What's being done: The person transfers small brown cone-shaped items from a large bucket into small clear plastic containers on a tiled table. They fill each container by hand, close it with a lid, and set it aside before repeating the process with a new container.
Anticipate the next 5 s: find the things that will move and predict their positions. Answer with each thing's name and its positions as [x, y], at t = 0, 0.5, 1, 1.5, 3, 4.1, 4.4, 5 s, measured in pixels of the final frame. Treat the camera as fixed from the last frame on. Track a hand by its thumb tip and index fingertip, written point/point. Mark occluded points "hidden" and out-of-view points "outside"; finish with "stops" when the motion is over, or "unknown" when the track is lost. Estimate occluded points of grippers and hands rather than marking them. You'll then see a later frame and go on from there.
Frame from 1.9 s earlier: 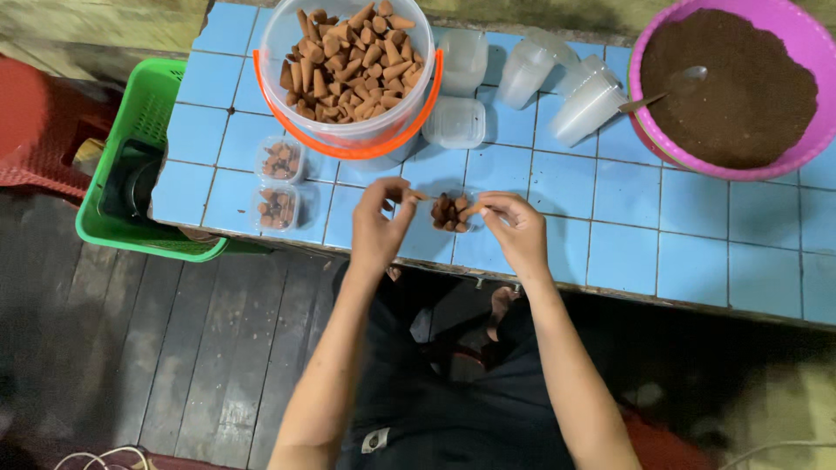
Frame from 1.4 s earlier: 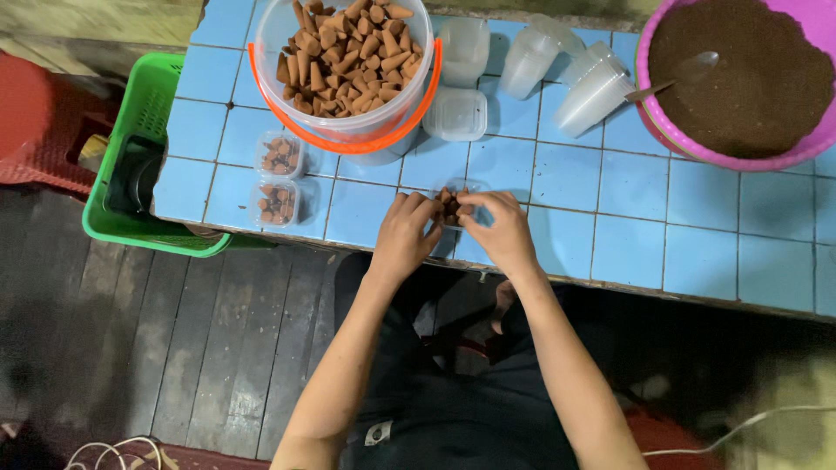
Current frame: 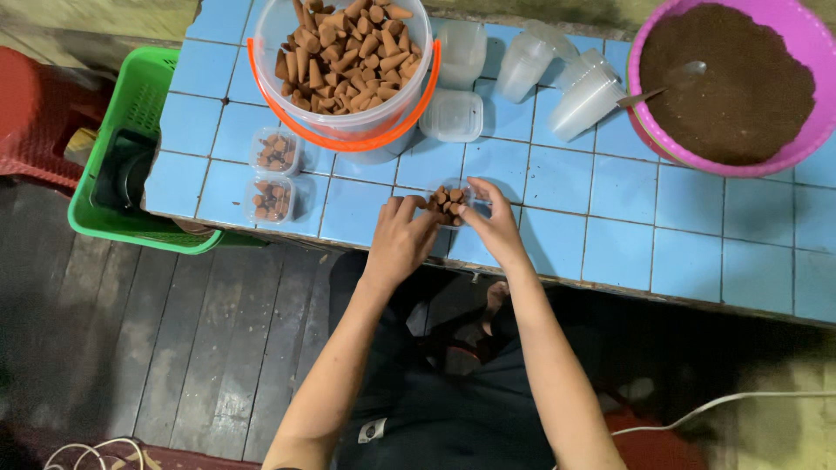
left hand: [431, 223]/[435, 223] [442, 229]/[445, 217] [401, 210]/[407, 226] [398, 214]/[404, 228] [297, 90]/[309, 78] [432, 217]/[436, 210] [452, 223]/[454, 220] [447, 225]/[453, 220]
right hand: [457, 208]/[469, 177] [456, 215]/[467, 179] [477, 200]/[475, 188] [477, 199]/[480, 204] [491, 203]/[480, 204] [481, 202]/[475, 198] stops

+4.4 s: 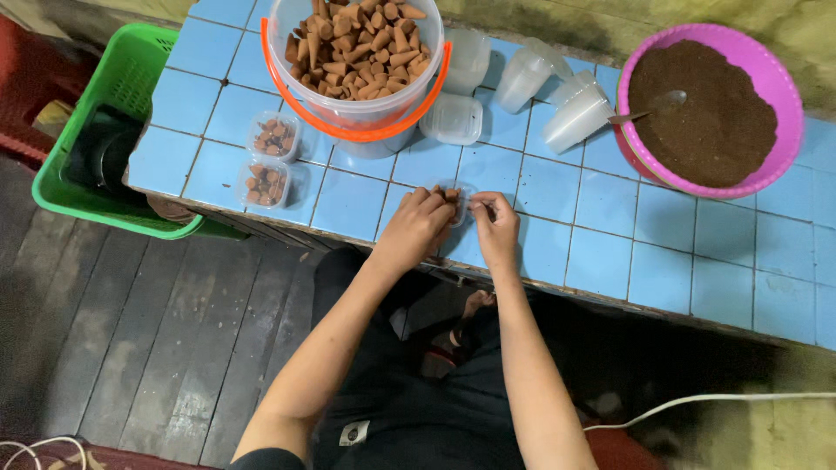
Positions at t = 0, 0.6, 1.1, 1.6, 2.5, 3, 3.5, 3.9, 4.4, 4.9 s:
left hand: [449, 220]/[451, 217] [444, 221]/[451, 217] [444, 222]/[448, 221] [425, 201]/[423, 183] [435, 211]/[427, 179] [436, 212]/[429, 179] [437, 210]/[429, 180] [430, 202]/[424, 179] [418, 180]/[419, 168] [453, 128]/[440, 131]
right hand: [478, 203]/[473, 198] [479, 204]/[471, 199] [477, 204]/[475, 197] [453, 215]/[475, 181] [460, 209]/[469, 181] [459, 209]/[470, 183] [462, 208]/[470, 183] [468, 202]/[471, 182] [491, 190]/[485, 176] [480, 137]/[487, 124]

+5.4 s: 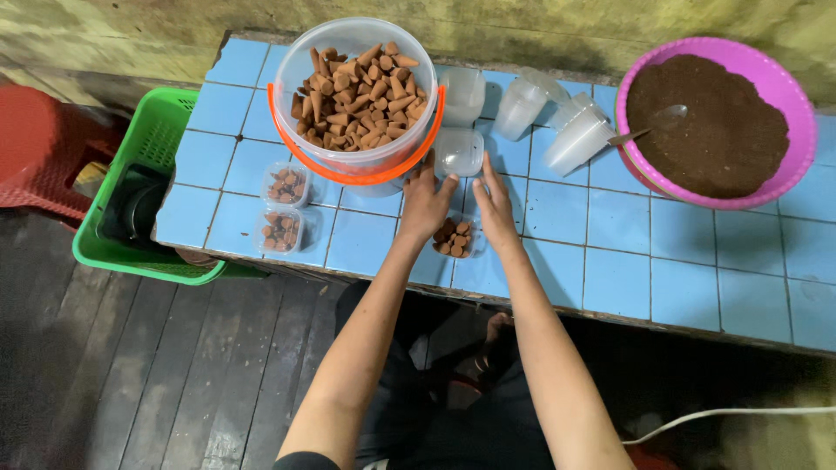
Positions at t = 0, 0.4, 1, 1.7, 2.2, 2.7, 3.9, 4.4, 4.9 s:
clear plastic lid: [458, 150] [457, 153] [463, 155] [464, 162] [467, 191] [466, 198] [459, 234] stops
left hand: [457, 172]/[431, 147] [457, 174]/[429, 143] [440, 168]/[436, 163] [444, 176]/[440, 169] [444, 184]/[448, 178] [465, 203]/[445, 153] [462, 255]/[446, 207] stops
right hand: [476, 176]/[488, 152] [475, 179]/[485, 154] [483, 184]/[491, 154] [492, 183]/[492, 166] [487, 188]/[490, 172] [482, 205]/[490, 179] [477, 249]/[484, 223] [475, 251]/[484, 220] [471, 255]/[486, 217]

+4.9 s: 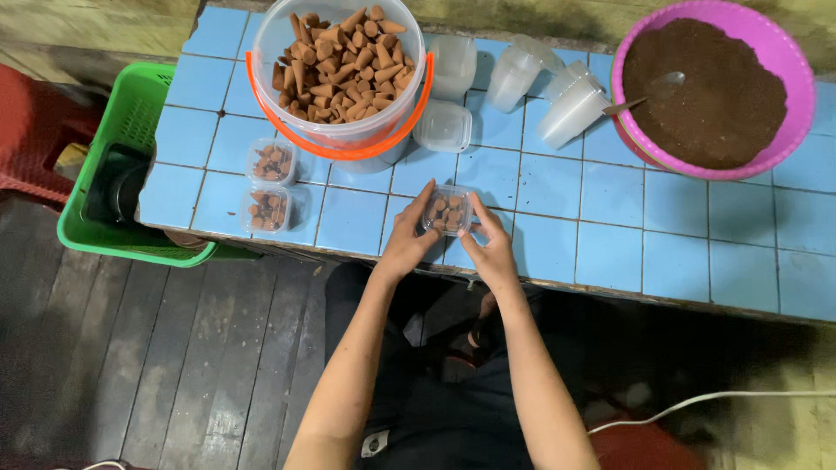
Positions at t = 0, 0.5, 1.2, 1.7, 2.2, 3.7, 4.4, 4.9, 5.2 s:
left hand: [445, 227]/[436, 179] [450, 236]/[439, 183] [450, 236]/[438, 181] [438, 232]/[441, 178] [431, 229]/[434, 179] [423, 209]/[435, 181] stops
right hand: [461, 231]/[476, 192] [459, 229]/[477, 189] [462, 231]/[480, 186] [470, 226]/[475, 187] [474, 230]/[474, 189] [478, 215]/[477, 188] stops

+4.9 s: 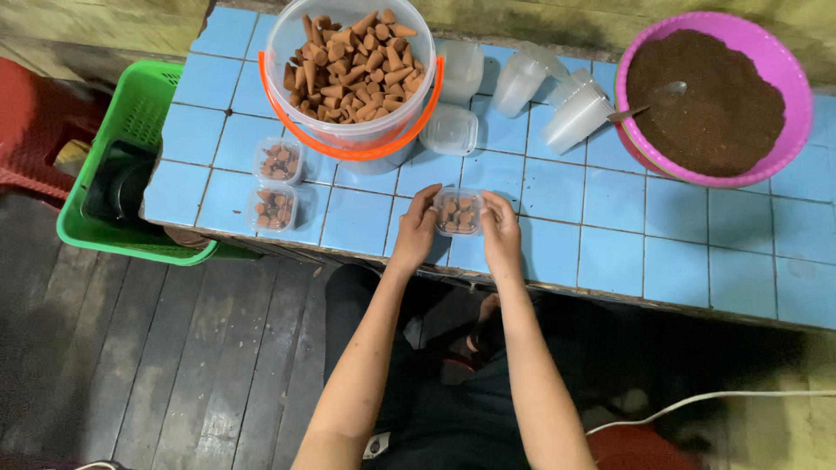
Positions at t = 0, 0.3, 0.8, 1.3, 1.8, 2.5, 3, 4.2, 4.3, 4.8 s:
left hand: [431, 212]/[444, 184] [432, 210]/[443, 184] [429, 208]/[448, 181] [430, 211]/[450, 182] [431, 208]/[454, 183] [469, 225]/[457, 183] [461, 230]/[451, 177] [433, 203]/[451, 187] [432, 201]/[449, 190] [433, 195]/[445, 194]
right hand: [484, 207]/[484, 191] [484, 211]/[485, 191] [485, 208]/[478, 187] [486, 212]/[476, 190] [485, 211]/[473, 185] [482, 211]/[477, 179] [469, 225]/[477, 176] [484, 201]/[476, 192] stops

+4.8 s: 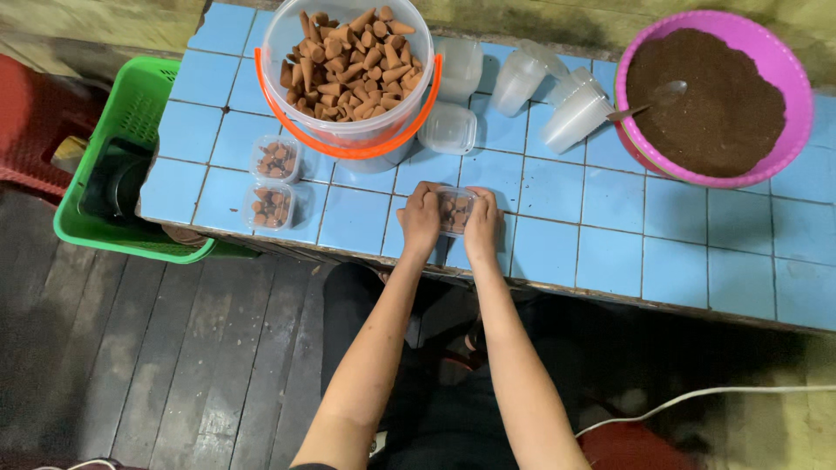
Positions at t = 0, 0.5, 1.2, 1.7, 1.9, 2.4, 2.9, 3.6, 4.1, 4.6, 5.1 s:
left hand: [431, 196]/[443, 194] [432, 192]/[442, 196] [447, 195]/[444, 205] [433, 192]/[441, 203] [436, 194]/[448, 187] [438, 225]/[439, 190] [436, 225]/[442, 185] [453, 231]/[442, 183] [426, 222]/[448, 180] [426, 212]/[441, 185] [427, 212]/[447, 185]
right hand: [482, 196]/[471, 186] [478, 196]/[467, 184] [465, 193]/[462, 187] [484, 205]/[479, 184] [494, 209]/[483, 192] [475, 226]/[472, 188] [458, 232]/[476, 183] [455, 230]/[473, 184] [476, 224]/[475, 186] [480, 215]/[474, 189] [477, 214]/[464, 187]

